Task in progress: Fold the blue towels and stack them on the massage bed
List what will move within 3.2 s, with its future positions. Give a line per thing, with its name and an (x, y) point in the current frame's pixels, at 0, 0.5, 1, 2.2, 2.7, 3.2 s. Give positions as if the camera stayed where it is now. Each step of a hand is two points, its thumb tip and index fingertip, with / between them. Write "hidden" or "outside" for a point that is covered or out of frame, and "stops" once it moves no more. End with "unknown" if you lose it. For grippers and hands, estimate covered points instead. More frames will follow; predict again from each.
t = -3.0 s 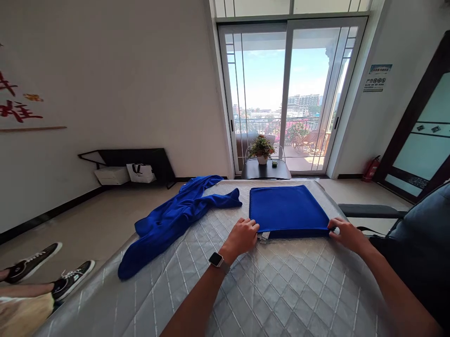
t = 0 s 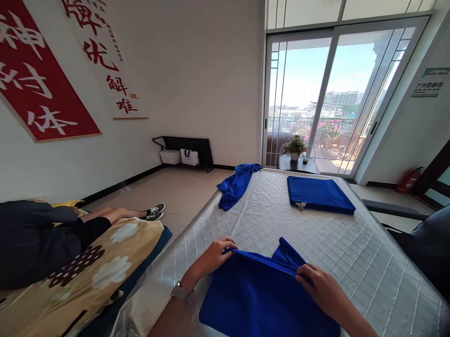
blue towel: (267, 293) (263, 291) (250, 295) (304, 322) (321, 318) (304, 311)
left hand: (235, 252)/(241, 252) (227, 238)/(234, 236) (143, 239)/(147, 231) (323, 305)/(344, 264) (326, 286)/(350, 281) (328, 266)/(329, 266)
right hand: (297, 278)/(297, 280) (300, 280)/(297, 273) (372, 306)/(358, 283) (336, 309)/(321, 301) (368, 293)/(374, 287) (319, 303)/(325, 299)

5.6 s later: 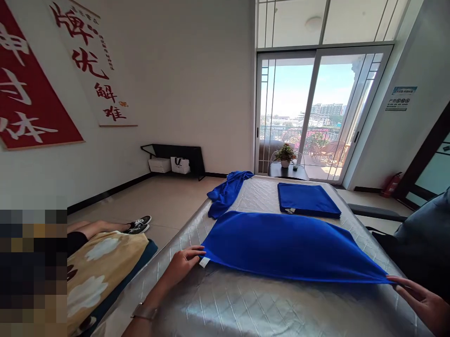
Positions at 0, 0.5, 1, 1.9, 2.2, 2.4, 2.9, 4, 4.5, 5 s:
blue towel: (288, 246) (290, 266) (285, 266) stops
left hand: (201, 256)/(207, 254) (194, 273)/(199, 274) (218, 231)/(224, 227) (233, 224)/(232, 216) stops

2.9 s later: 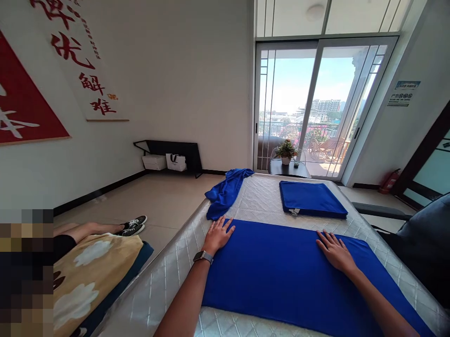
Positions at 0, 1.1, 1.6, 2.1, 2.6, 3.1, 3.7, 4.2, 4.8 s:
right hand: (320, 243)/(318, 232) (298, 242)/(299, 229) (353, 244)/(355, 235) (285, 241)/(286, 229) (359, 247)/(363, 239) (269, 253)/(277, 238) (378, 273)/(383, 259) (286, 283)/(289, 259) (387, 300)/(383, 277)

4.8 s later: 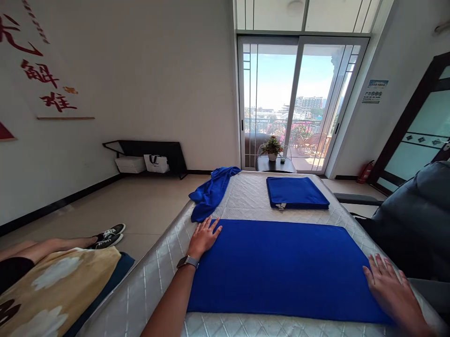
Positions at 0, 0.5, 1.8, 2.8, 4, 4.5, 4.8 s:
blue towel: (279, 266) (279, 266) (279, 266) (279, 266) (271, 261) (277, 263) (308, 267)
right hand: (363, 279)/(359, 258) (278, 239)/(281, 226) (298, 230)/(298, 220) (337, 234)/(340, 225) (338, 225)/(341, 226) (348, 223)/(348, 224) (375, 220)/(375, 222)

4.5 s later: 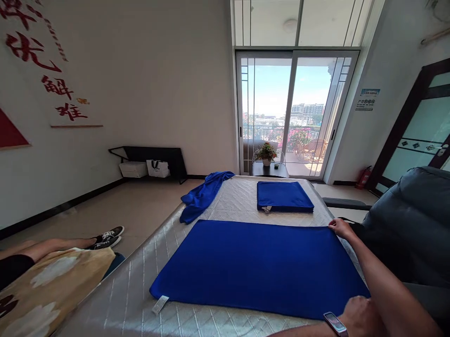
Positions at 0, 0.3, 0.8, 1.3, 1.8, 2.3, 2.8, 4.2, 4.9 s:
blue towel: (260, 265) (287, 268) (258, 269) (235, 267) (233, 266) (206, 235) (225, 268) (250, 261) (250, 253)
right hand: (329, 226)/(329, 227) (351, 224)/(351, 225) (263, 202)/(262, 201) (210, 223)/(213, 219) (219, 212)/(217, 212) (256, 189)/(259, 186) (278, 194)/(281, 189) (238, 250)/(234, 251) (296, 299)/(287, 293)

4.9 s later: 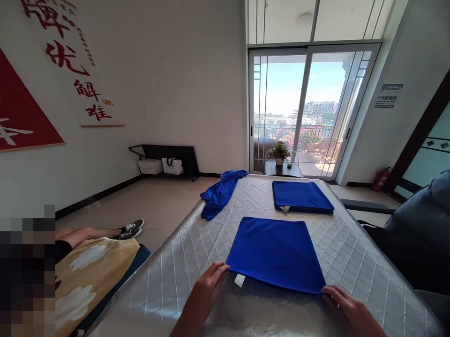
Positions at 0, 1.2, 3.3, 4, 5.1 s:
blue towel: (275, 251) (282, 262) (274, 257) stops
left hand: (227, 272)/(233, 268) (230, 207)/(230, 210) (217, 289)/(228, 284) (300, 279)/(297, 256) (301, 253)/(295, 239)
right hand: (327, 300)/(317, 293) (343, 225)/(335, 220) (331, 311)/(323, 306) (302, 275)/(303, 256) (299, 253)/(302, 239)

